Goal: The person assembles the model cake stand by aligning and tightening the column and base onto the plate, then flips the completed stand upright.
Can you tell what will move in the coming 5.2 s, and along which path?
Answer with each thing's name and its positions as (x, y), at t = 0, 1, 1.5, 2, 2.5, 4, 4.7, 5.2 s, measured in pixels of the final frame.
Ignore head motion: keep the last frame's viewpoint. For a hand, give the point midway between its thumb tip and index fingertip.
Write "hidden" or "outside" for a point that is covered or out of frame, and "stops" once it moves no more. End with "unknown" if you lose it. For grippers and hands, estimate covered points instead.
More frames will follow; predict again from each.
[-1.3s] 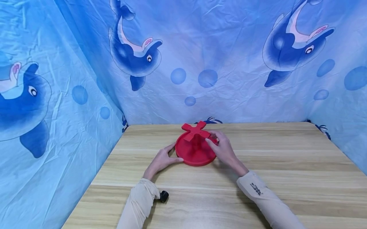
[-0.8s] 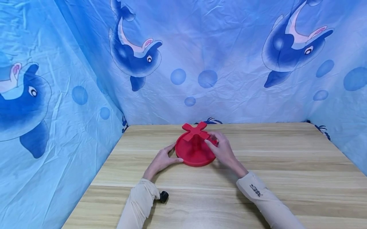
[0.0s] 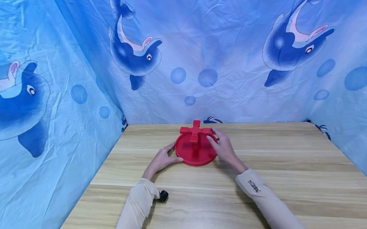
red cross-shaped stand base: (196, 130) (195, 130) (195, 130) (196, 130) (195, 130) (202, 119) hidden hidden
red round plate with column: (197, 149) (197, 149) (197, 149) (197, 149) (196, 148) (202, 142) (210, 138) (215, 139)
right hand: (206, 133) (204, 137) (203, 137) (203, 138) (211, 146) (220, 141) (227, 132) (233, 133)

